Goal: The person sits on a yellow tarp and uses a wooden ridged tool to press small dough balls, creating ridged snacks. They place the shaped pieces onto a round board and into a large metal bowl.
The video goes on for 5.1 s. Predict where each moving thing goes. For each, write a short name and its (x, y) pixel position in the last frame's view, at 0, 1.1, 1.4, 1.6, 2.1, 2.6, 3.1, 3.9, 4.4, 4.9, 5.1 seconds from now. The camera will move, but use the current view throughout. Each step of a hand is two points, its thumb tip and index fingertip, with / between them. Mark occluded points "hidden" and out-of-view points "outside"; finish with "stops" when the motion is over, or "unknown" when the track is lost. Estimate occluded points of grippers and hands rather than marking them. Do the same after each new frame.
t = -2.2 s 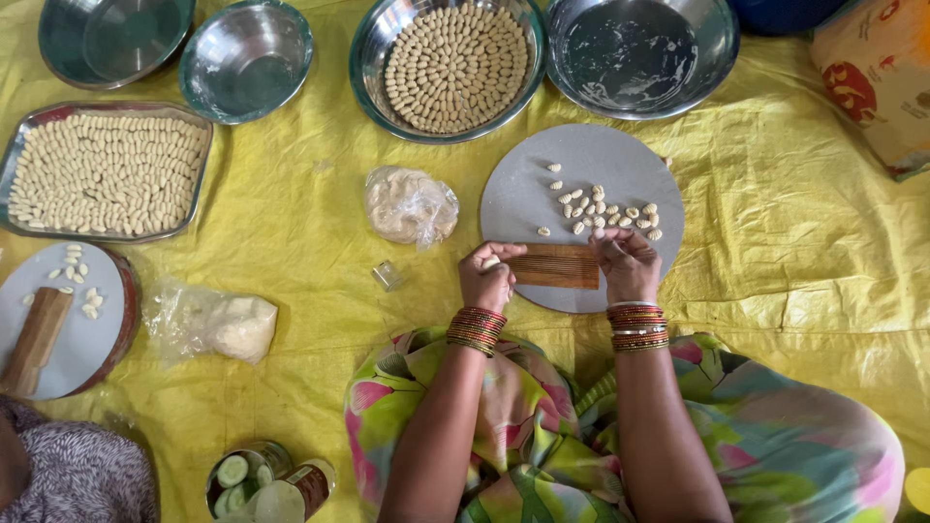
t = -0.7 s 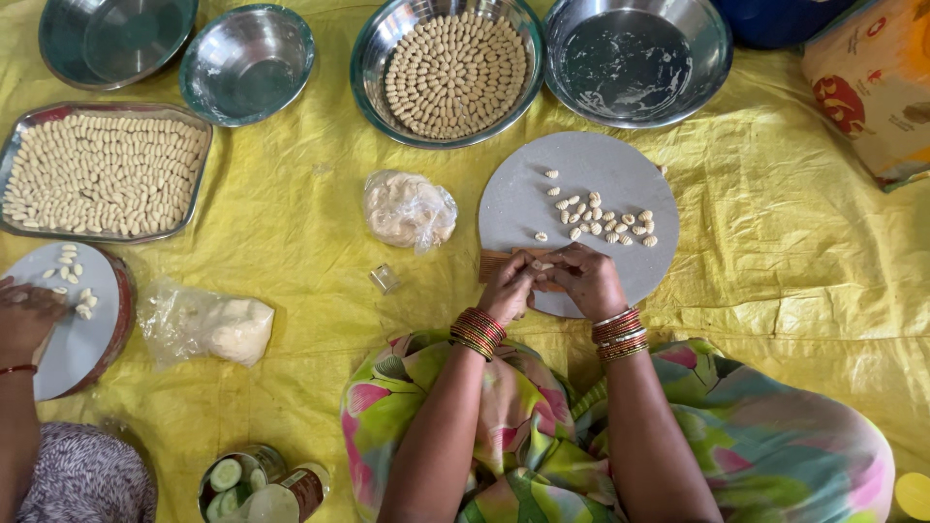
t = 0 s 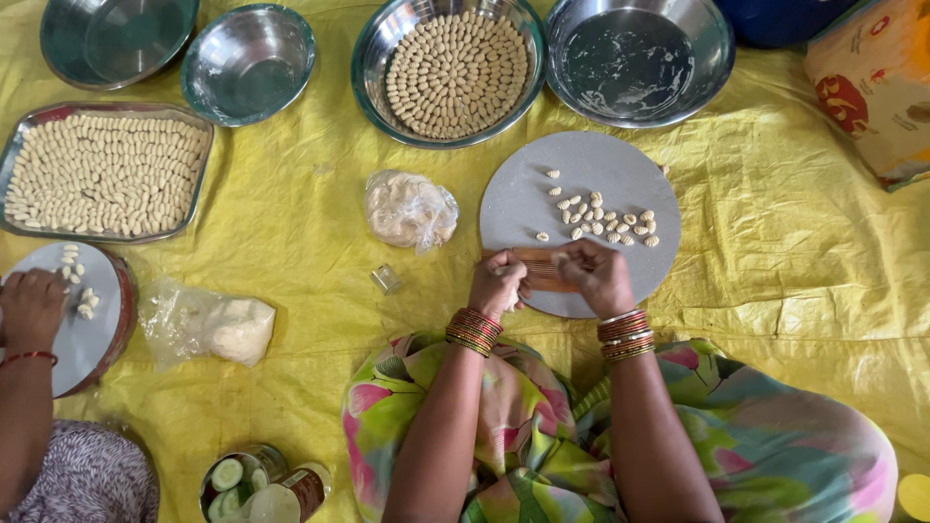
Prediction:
hand-sized lump of dough: (510, 270) (472, 267) (476, 269) (479, 268) stops
small dough piece: (558, 259) (583, 248) (573, 253) (566, 257) (549, 267) (547, 270) (557, 269) (571, 269) (573, 269) (601, 251) (613, 243)
left hand: (524, 266)/(525, 272) (480, 263)/(469, 250) (494, 264)/(476, 257) (506, 252)/(490, 274) (517, 252)/(497, 273) (515, 253)/(494, 275) (514, 254)/(492, 276) (515, 255)/(494, 276) (517, 254)/(500, 273) (512, 261)/(491, 278) (505, 264)/(486, 264)
right hand: (558, 260)/(559, 257) (583, 242)/(579, 246) (570, 253)/(568, 254) (579, 247)/(573, 254) (555, 266)/(550, 258) (552, 271)/(554, 262) (562, 269)/(563, 263) (581, 271)/(582, 269) (575, 260)/(575, 260) (608, 254)/(608, 252) (621, 245)/(619, 233)

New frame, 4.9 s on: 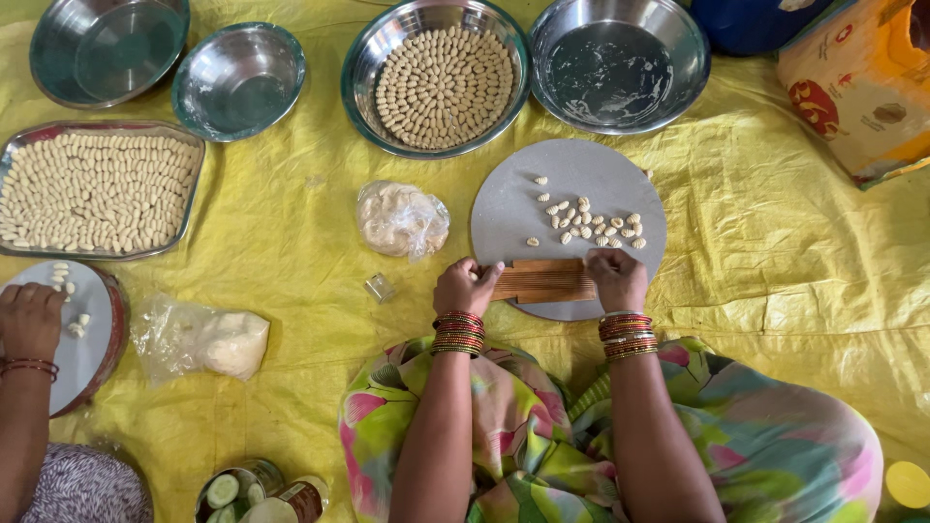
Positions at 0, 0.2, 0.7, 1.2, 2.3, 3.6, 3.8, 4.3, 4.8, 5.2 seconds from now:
hand-sized lump of dough: (472, 276) (475, 276) (494, 288) (530, 295) (475, 276) (470, 276) stops
small dough piece: hidden hidden hidden hidden (592, 242) hidden hidden (537, 283) (546, 282) (553, 281)
left hand: (501, 266)/(481, 284) (495, 270)/(476, 270) (474, 249)/(497, 242) (526, 263)/(546, 272) (486, 278)/(486, 257) (499, 263)/(484, 280) stops
right hand: (594, 259)/(594, 257) (607, 249)/(604, 238) (509, 304)/(505, 274) (544, 283)/(537, 271) (607, 243)/(602, 236) (575, 261)/(568, 260) (554, 278)/(548, 272) (537, 284)/(540, 276) (548, 281)/(552, 275) (559, 280)/(562, 274)

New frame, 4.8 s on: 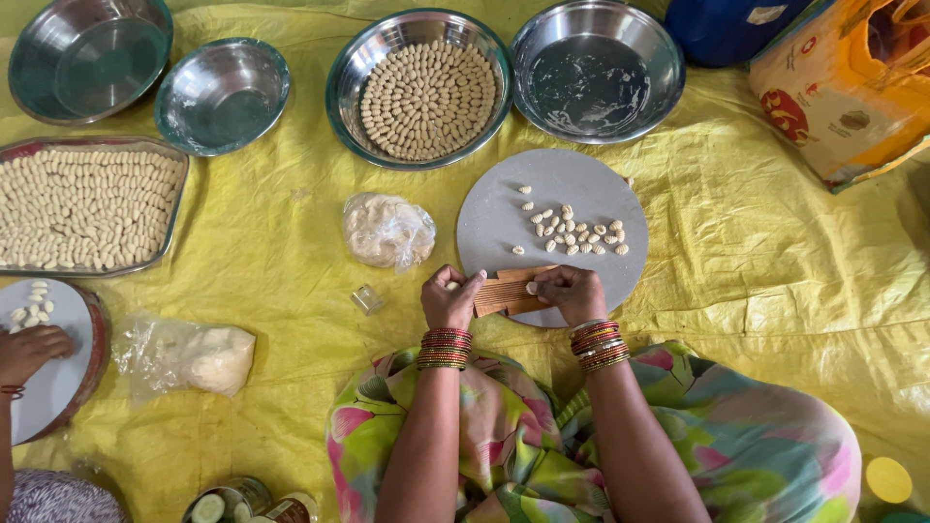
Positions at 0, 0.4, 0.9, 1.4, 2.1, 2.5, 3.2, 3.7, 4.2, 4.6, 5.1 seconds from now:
ridged wooden paddle: (507, 292) (509, 291) (512, 291) (512, 292) (522, 293) (528, 291) (528, 292) (528, 292) (528, 292) (517, 288) (517, 289)
hand-sized lump of dough: (452, 285) (451, 286) (451, 285) (449, 286) (449, 285) (467, 290) (504, 301) (494, 288) (482, 293) (470, 289) (488, 297)
small dough piece: (532, 288) (539, 287) (546, 284) (571, 271) (609, 250) hidden hidden hidden hidden hidden hidden
left hand: (481, 273)/(466, 291) (480, 272)/(467, 290) (481, 271)/(466, 291) (480, 274)/(464, 294) (471, 278)/(464, 286) (485, 263)/(487, 278) (509, 274)/(521, 285) (514, 283)/(516, 266) (494, 295)/(491, 260) (489, 292)/(469, 275) (504, 269)/(516, 284)
right hand: (534, 287)/(538, 280) (545, 286)/(548, 280) (552, 284)/(559, 284) (538, 283)/(551, 275) (605, 263)/(605, 254) (577, 267)/(576, 247) (516, 299)/(512, 290) (528, 287)/(515, 277) (602, 262)/(591, 264) (582, 286)/(571, 281) (564, 269)/(562, 262)

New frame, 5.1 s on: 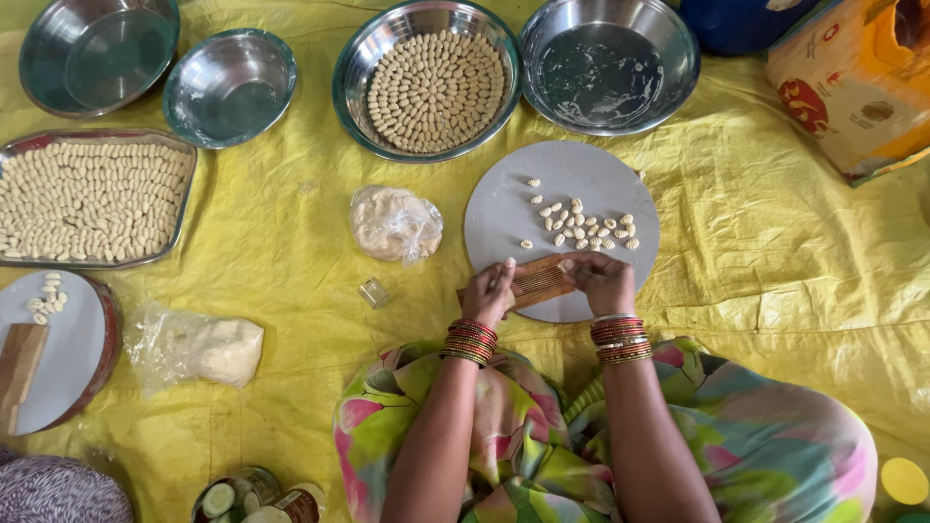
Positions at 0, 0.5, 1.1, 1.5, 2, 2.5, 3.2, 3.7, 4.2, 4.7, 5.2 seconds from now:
hand-sized lump of dough: (492, 292) (511, 301) (515, 302) (511, 302) (499, 289) (465, 280) hidden hidden (459, 281) stops
small dough piece: (568, 264) (540, 274) hidden hidden hidden hidden hidden hidden hidden hidden hidden
small dough piece: hidden hidden hidden hidden (565, 256) (561, 259) (556, 263) (541, 270) (524, 278) (530, 277) (536, 275)
left hand: (509, 264)/(521, 279) (506, 256)/(521, 279) (517, 273)/(531, 274) (517, 279)/(520, 287) (506, 278)/(499, 265) (458, 270)/(466, 273) (486, 284)/(460, 297) (491, 270)/(469, 288) stops
right hand: (570, 265)/(568, 257) (542, 275)/(544, 269) (529, 286)/(525, 273) (530, 285)/(530, 275) (565, 258)/(568, 248) (571, 260)/(561, 252) (558, 260)/(554, 264) (547, 273)/(545, 265) (524, 282)/(524, 273) (533, 281)/(534, 271) (541, 277)/(542, 269)

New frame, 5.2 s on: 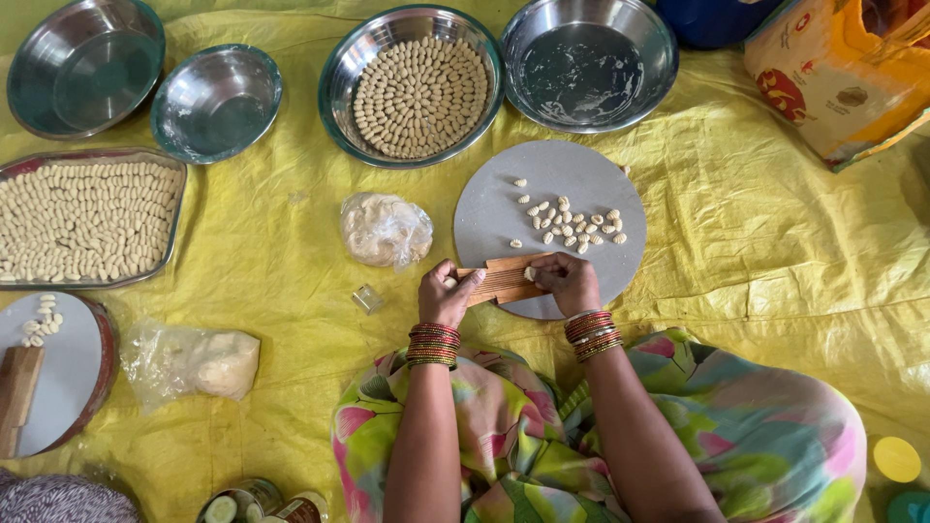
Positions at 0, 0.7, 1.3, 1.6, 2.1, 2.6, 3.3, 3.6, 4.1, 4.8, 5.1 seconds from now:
ridged wooden paddle: (500, 280) (502, 281) (504, 279) (502, 279) (506, 280) (514, 280) (522, 280) stops
hand-sized lump of dough: (449, 282) (453, 282) (453, 280) (451, 280) (450, 281) (476, 282) (512, 284) (509, 285) (472, 289) stops
left hand: (481, 270)/(456, 288) (484, 272)/(459, 289) (485, 270)/(465, 285) (483, 269)/(463, 285) (482, 270)/(462, 286) (478, 279)/(460, 288) (511, 274)/(518, 282) (508, 276)/(510, 285) (481, 264)/(479, 266) (477, 264)/(481, 278) (466, 279)/(443, 267)
right hand: (534, 276)/(534, 267) (548, 269)/(548, 266) (538, 270)/(544, 263) (551, 262)/(546, 258) (558, 266)/(557, 260) (556, 262)/(554, 260) (521, 284)/(517, 271) (517, 285)/(514, 274) (559, 252)/(561, 246) (571, 248)/(573, 243) (579, 242)/(570, 244)

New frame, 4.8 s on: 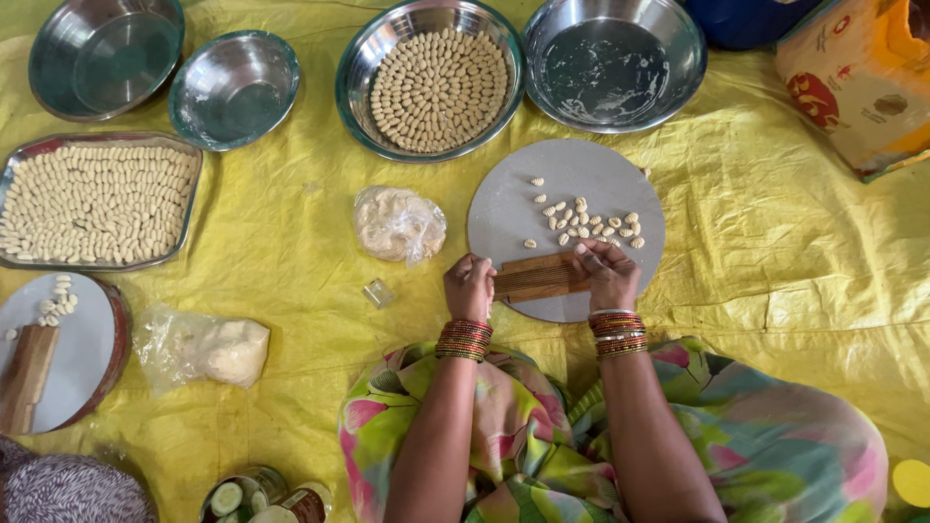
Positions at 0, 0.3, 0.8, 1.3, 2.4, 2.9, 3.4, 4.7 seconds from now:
hand-sized lump of dough: (484, 295) (481, 291) (478, 284) (474, 277) (471, 277) (469, 275) (464, 277) (487, 278)
small dough piece: (580, 248) (580, 249) (581, 251) (543, 271) (555, 271) (562, 269) (572, 270) hidden
left hand: (487, 260)/(490, 274) (475, 274)/(452, 261) (497, 263)/(481, 283) (501, 266)/(486, 284) (497, 267)/(478, 283) (496, 266)/(478, 284) (491, 266)/(472, 283) (507, 274)/(509, 275)
right hand: (582, 247)/(585, 241) (591, 241)/(582, 243) (582, 249)/(578, 249) (544, 272)/(542, 266) (563, 271)/(564, 267) (573, 269)/(570, 266) (591, 265)/(580, 264) (603, 255)/(604, 250)

